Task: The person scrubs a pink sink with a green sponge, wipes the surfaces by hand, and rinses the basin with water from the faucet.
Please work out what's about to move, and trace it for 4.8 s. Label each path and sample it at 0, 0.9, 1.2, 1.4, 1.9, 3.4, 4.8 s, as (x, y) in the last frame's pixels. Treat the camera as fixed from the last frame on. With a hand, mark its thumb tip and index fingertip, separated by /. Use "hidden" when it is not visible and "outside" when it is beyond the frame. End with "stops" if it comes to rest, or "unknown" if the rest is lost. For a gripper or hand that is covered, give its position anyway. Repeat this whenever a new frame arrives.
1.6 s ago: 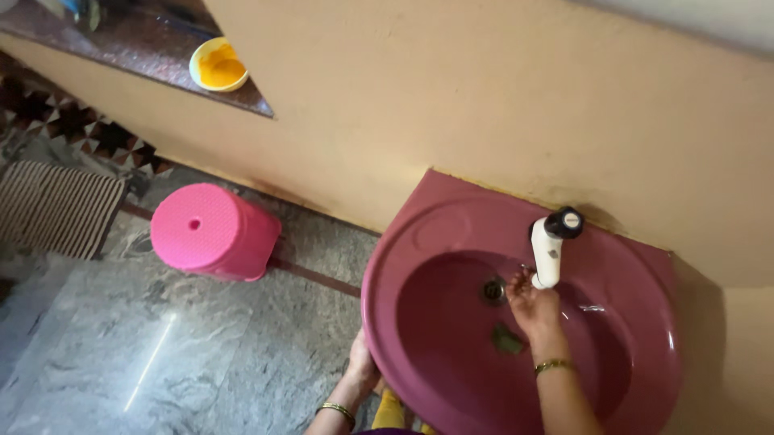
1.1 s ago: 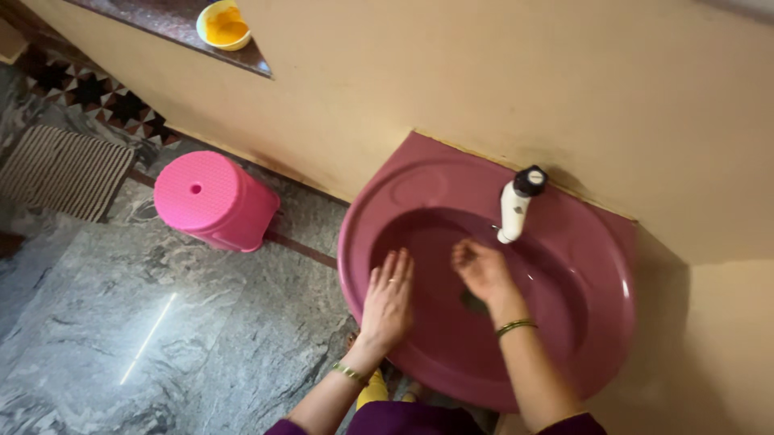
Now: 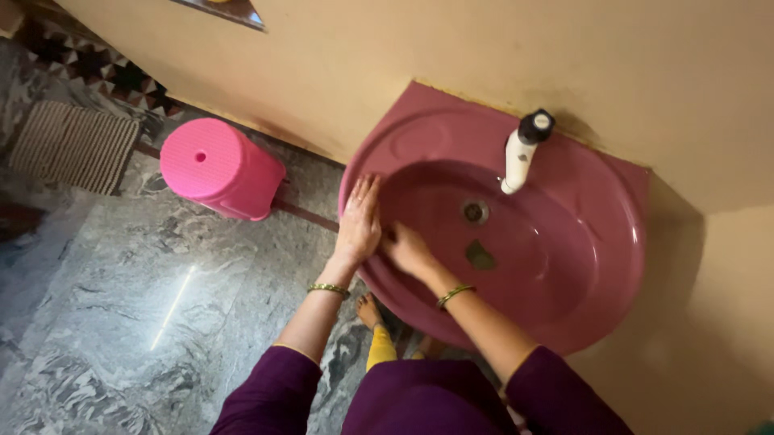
left hand: (374, 205)/(377, 174) (422, 271)/(411, 265) (434, 278)/(417, 250) (425, 282)/(419, 273) (440, 254)/(422, 264) (435, 262)/(428, 260) (439, 261)/(432, 259)
right hand: (387, 230)/(386, 231) (490, 339)/(503, 295) (466, 302)/(490, 298) (463, 253)/(477, 245) (497, 196)/(490, 192) (528, 212)/(530, 216) (560, 168)/(608, 147)

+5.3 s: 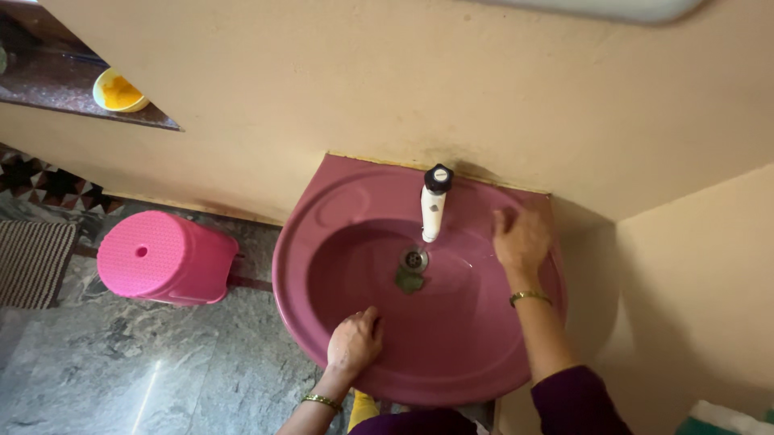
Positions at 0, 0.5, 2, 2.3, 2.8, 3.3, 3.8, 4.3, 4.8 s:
left hand: (381, 321)/(374, 320) (383, 323)/(377, 322) (383, 329)/(377, 326) (381, 324)/(373, 322) (374, 319)/(365, 321) (376, 317)/(367, 318) (378, 321)/(371, 320) (374, 345)/(381, 328) (315, 361)/(328, 329)
right hand: (497, 216)/(522, 220) (555, 213)/(548, 219) (439, 269)/(432, 270) (448, 229)/(452, 221) (489, 307)/(526, 285) (512, 272)/(556, 248) (562, 246)/(540, 249) (525, 361)/(518, 339) (353, 393)/(382, 371)

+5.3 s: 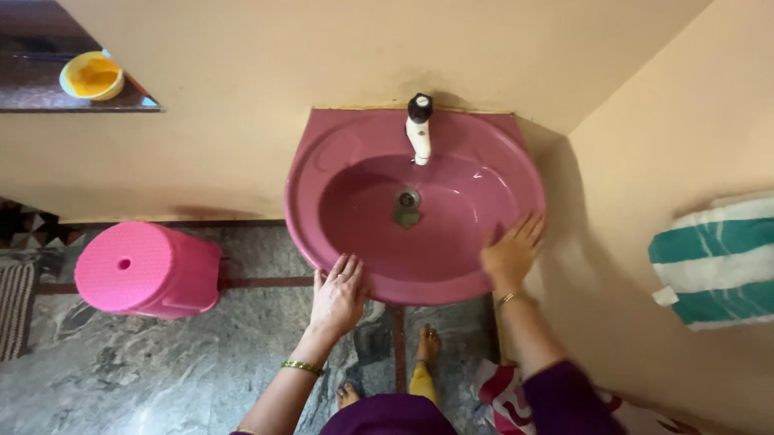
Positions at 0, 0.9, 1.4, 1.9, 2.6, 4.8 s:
green sponge: (408, 217) (408, 217) (408, 217) (427, 199) hidden (401, 193)
left hand: (365, 288)/(358, 262) (412, 277)/(373, 248) (385, 259)/(363, 235) (364, 259)/(356, 243) (308, 221)/(310, 210) (327, 251)/(314, 216)
right hand: (486, 229)/(528, 213) (458, 282)/(477, 264) (387, 274)/(377, 268) (430, 216)/(436, 214) (385, 183)/(384, 191) (355, 259)/(360, 252)

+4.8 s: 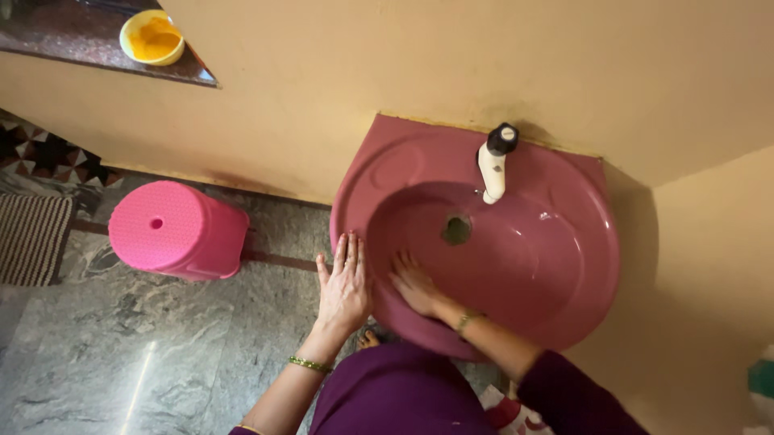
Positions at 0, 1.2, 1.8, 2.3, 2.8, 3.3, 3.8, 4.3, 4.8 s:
green sponge: (456, 232) (457, 213) (468, 212) (476, 210) (454, 312) (404, 300) (417, 277) (429, 256) (429, 256)
left hand: (363, 280)/(356, 240) (372, 282)/(357, 239) (373, 280)/(357, 238) (375, 282)/(360, 238) (375, 283)/(360, 240) (366, 283)/(357, 240) (373, 286)/(358, 242) (391, 279)/(396, 271) (407, 241)/(412, 232)
right hand: (386, 279)/(390, 269) (450, 248)/(444, 225) (453, 235)/(461, 235) (489, 194)/(481, 194) (463, 327)/(451, 311) (411, 306)/(404, 288) (484, 250)/(485, 239) (490, 193)/(483, 191) (451, 240)/(439, 240)

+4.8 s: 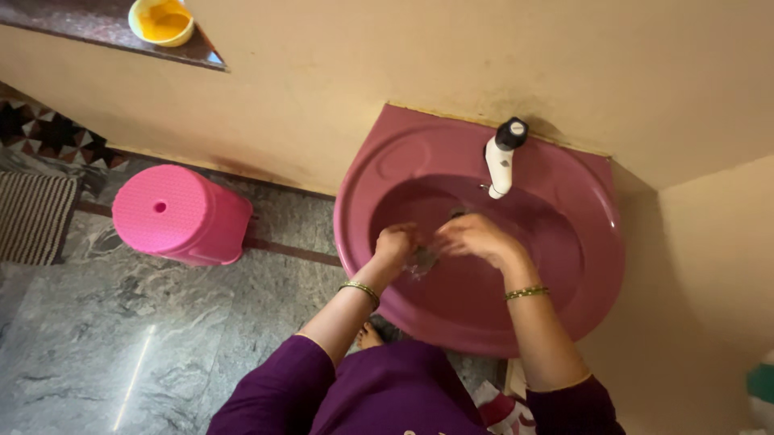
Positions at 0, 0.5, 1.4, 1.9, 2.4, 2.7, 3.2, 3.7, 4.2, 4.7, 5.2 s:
left hand: (408, 235)/(414, 227) (407, 246)/(403, 242) (445, 283)/(445, 277) (458, 294)/(451, 293) (460, 294)/(455, 296) (462, 299)/(457, 296) (441, 293)/(449, 281) (355, 345)/(360, 329) (281, 369)/(285, 351) (322, 340)/(327, 322) (358, 319)/(361, 307)
right hand: (452, 235)/(441, 234) (491, 197)/(481, 196) (564, 246)/(567, 239) (574, 201)/(600, 176) (613, 210)/(622, 191) (621, 189)/(610, 182) (627, 275)/(601, 260) (535, 335)/(519, 307) (412, 283)/(363, 270) (486, 242)/(450, 234) (490, 202)/(479, 189)

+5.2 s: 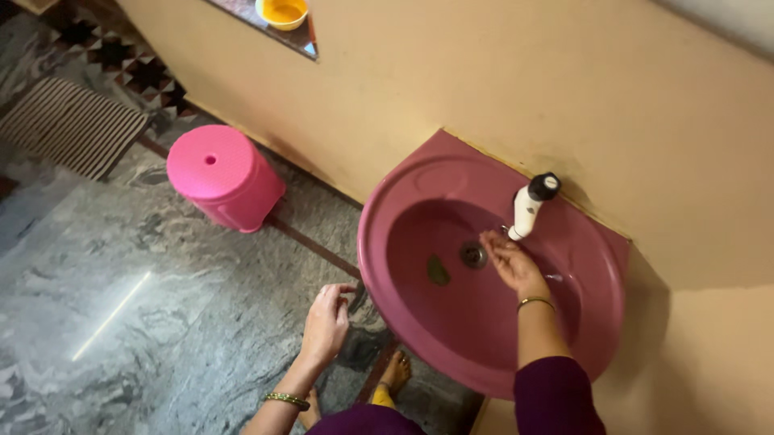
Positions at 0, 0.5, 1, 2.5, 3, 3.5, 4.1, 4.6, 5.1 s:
green sponge: (437, 269) (437, 269) (437, 269) (437, 269) (434, 298) (430, 331) hidden hidden hidden
left hand: (344, 300)/(350, 290) (361, 293)/(363, 282) (414, 294)/(396, 253) (362, 220)/(380, 221) (359, 258)/(379, 252) (360, 278)/(370, 276) (334, 310)/(346, 307) (305, 301)/(320, 302) (289, 297)/(304, 296)
right hand: (496, 246)/(490, 232) (497, 237)/(489, 238) (470, 236)/(463, 233) (410, 282)/(413, 271) (458, 334)/(456, 330) (450, 352)/(435, 332) (402, 317)/(398, 301) (390, 265)/(395, 260) (386, 215)/(391, 217)

